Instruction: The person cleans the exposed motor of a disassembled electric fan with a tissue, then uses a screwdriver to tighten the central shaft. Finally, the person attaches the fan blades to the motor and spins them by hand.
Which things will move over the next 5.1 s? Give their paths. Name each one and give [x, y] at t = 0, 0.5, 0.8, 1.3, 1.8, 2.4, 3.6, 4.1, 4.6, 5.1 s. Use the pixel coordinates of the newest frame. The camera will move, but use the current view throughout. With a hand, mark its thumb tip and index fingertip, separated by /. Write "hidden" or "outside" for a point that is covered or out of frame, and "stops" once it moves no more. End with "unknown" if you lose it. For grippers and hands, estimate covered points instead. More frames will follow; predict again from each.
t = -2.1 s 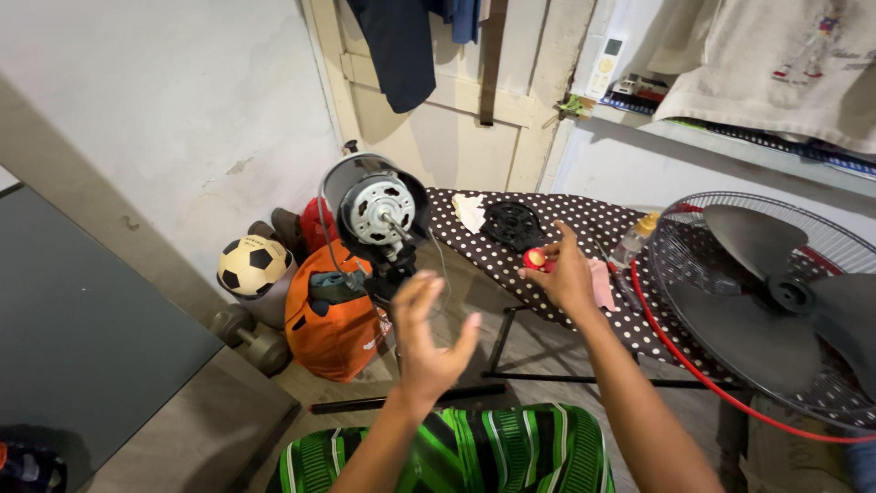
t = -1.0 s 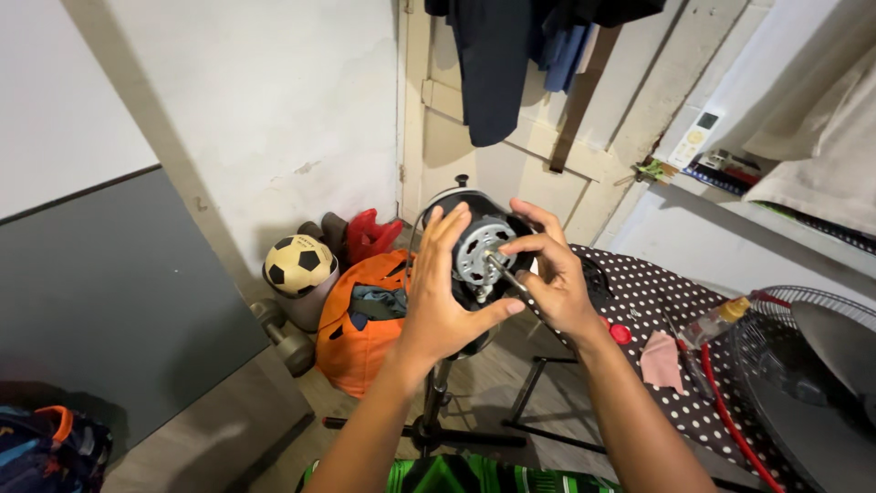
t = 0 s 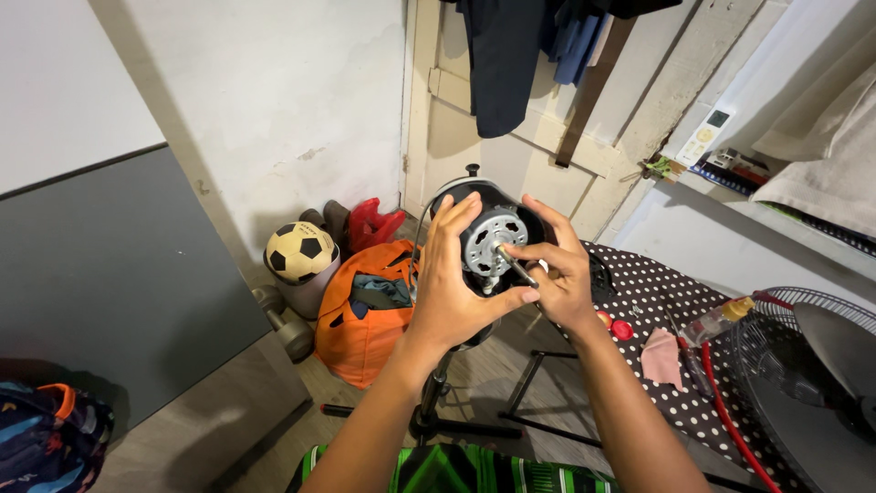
small red grease jar: [604, 320] [604, 320] [604, 320] [604, 320] [604, 320] [604, 320] [604, 320] [604, 320] [602, 342] [609, 389]
left hand: [535, 296]/[473, 203] [535, 293]/[471, 203] [536, 297]/[472, 205] [535, 298]/[471, 205] [535, 297]/[471, 206] [537, 298]/[472, 207] [483, 254]/[476, 204] [470, 330]/[425, 246] [569, 350]/[584, 348] [592, 376]/[612, 372]
right hand: [532, 265]/[508, 248] [527, 272]/[507, 250] [537, 268]/[510, 247] [527, 272]/[509, 251] [541, 268]/[516, 248] [544, 269]/[539, 242] [532, 298]/[601, 265] [600, 330]/[657, 289] [599, 361]/[644, 307] [623, 417]/[642, 388]

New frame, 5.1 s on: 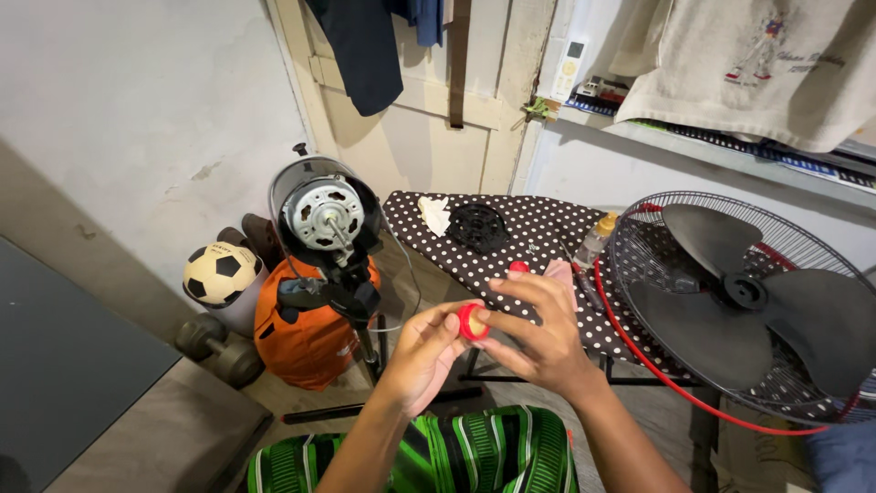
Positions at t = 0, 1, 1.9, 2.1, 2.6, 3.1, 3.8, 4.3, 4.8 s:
small red grease jar: [474, 322] [460, 302] [505, 262] [500, 262] hidden hidden hidden hidden hidden
left hand: [452, 315]/[475, 306] [462, 323]/[449, 290] [353, 283]/[248, 229] [365, 269]/[260, 193] [376, 251]/[279, 192] [371, 251]/[272, 193] stops
right hand: [481, 343]/[484, 313] [501, 335]/[497, 288] [498, 273]/[509, 227] [492, 272]/[506, 225] [383, 237]/[356, 210] [350, 250]/[339, 222] [374, 231]/[344, 220] [382, 230]/[346, 217] [384, 221]/[345, 215]

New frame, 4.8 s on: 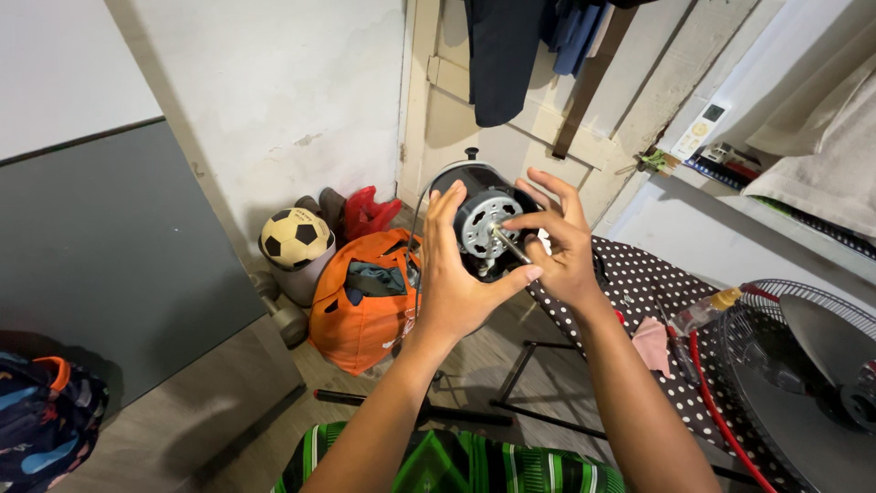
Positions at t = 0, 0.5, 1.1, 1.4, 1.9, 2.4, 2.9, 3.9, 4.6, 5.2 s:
right hand: [537, 240]/[509, 224] [538, 240]/[510, 225] [536, 248]/[504, 228] [533, 249]/[505, 227] [528, 269]/[564, 218] [533, 267]/[548, 222] [536, 250]/[504, 226] [539, 252]/[511, 230] [522, 266]/[553, 218] [527, 260]/[524, 224]

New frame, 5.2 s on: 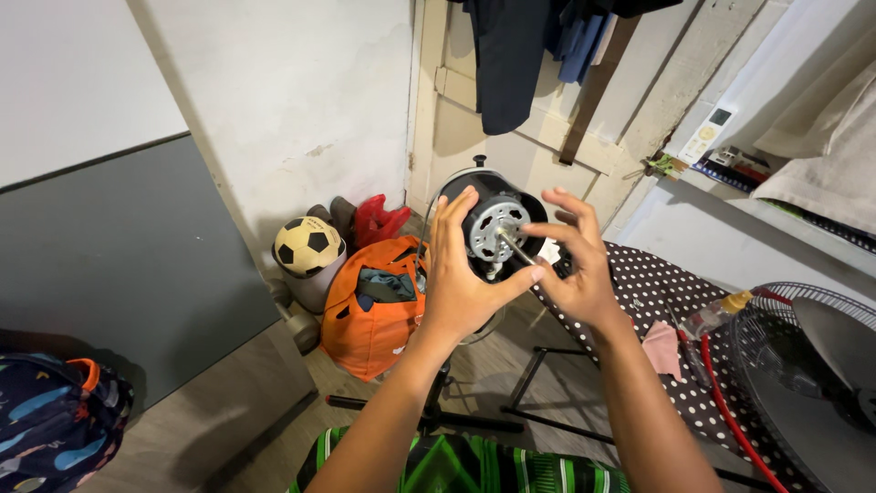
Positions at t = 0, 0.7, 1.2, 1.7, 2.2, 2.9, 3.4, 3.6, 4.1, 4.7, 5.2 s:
left hand: [537, 274]/[470, 196] [536, 272]/[470, 196] [537, 274]/[470, 196] [533, 273]/[467, 194] [531, 272]/[467, 196] [534, 274]/[464, 196] [537, 274]/[467, 194] [535, 275]/[467, 195] [536, 274]/[466, 195] [437, 227]/[475, 198] [429, 219]/[474, 199]
right hand: [534, 263]/[530, 228] [537, 255]/[511, 232] [533, 272]/[565, 237] [536, 269]/[542, 233] [532, 259]/[514, 227] [522, 256]/[516, 232] [538, 249]/[502, 237] [539, 247]/[503, 233] [524, 262]/[521, 230] [492, 275]/[502, 244] [481, 287]/[507, 251]

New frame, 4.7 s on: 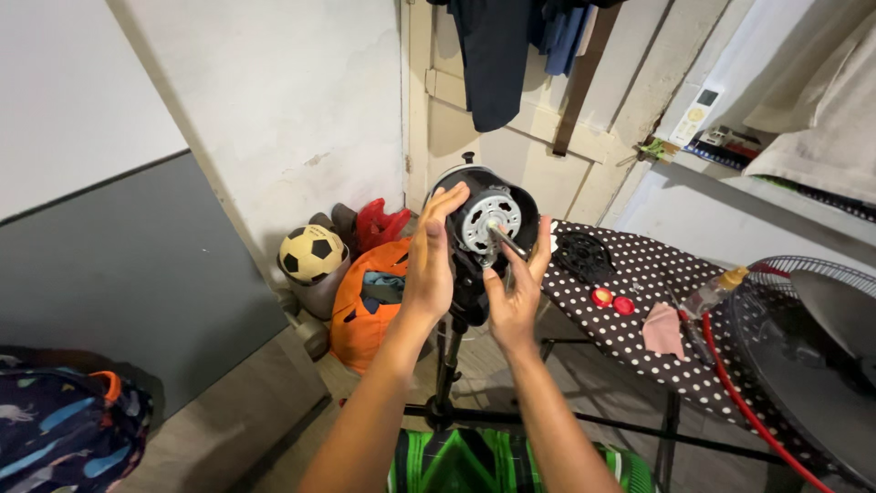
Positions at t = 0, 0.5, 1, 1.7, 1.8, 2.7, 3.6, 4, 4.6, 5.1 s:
left hand: [430, 223]/[467, 193] [422, 216]/[466, 193] [418, 215]/[464, 194] [422, 215]/[465, 195] [422, 215]/[465, 195] [425, 216]/[464, 194] [429, 218]/[466, 196] [425, 220]/[464, 196] [362, 333]/[361, 261] [391, 367]/[369, 309]
right hand: [489, 267]/[497, 236] [479, 278]/[501, 242] [482, 291]/[496, 227] [486, 284]/[498, 222] [487, 286]/[496, 224] [492, 279]/[500, 226] [508, 273]/[502, 229] [481, 288]/[487, 245] [592, 293]/[581, 259] [534, 245]/[548, 202]

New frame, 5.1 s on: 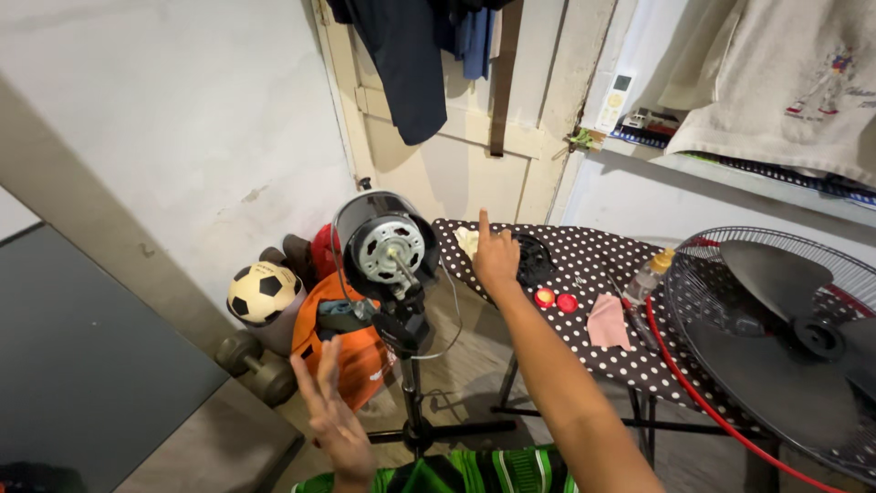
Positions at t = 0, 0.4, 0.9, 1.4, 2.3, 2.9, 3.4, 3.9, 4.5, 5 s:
crumpled white tissue: [468, 242] [491, 262] [545, 432] [385, 420] [342, 352] [339, 357] [332, 358] stops
left hand: [311, 415]/[293, 353] [419, 384]/[422, 355] [527, 418]/[516, 390] [370, 403]/[368, 398] [348, 350]/[351, 342] [348, 354]/[351, 349] [345, 355]/[344, 354] [340, 356]/[344, 350] stops
right hand: [481, 252]/[487, 207] [495, 268]/[526, 223] [571, 449]/[544, 328] [578, 358]/[532, 314] [502, 231]/[415, 256] [508, 257]/[437, 253] [480, 251]/[421, 267] [481, 249]/[418, 248] [483, 280]/[428, 266] [492, 245]/[416, 250]

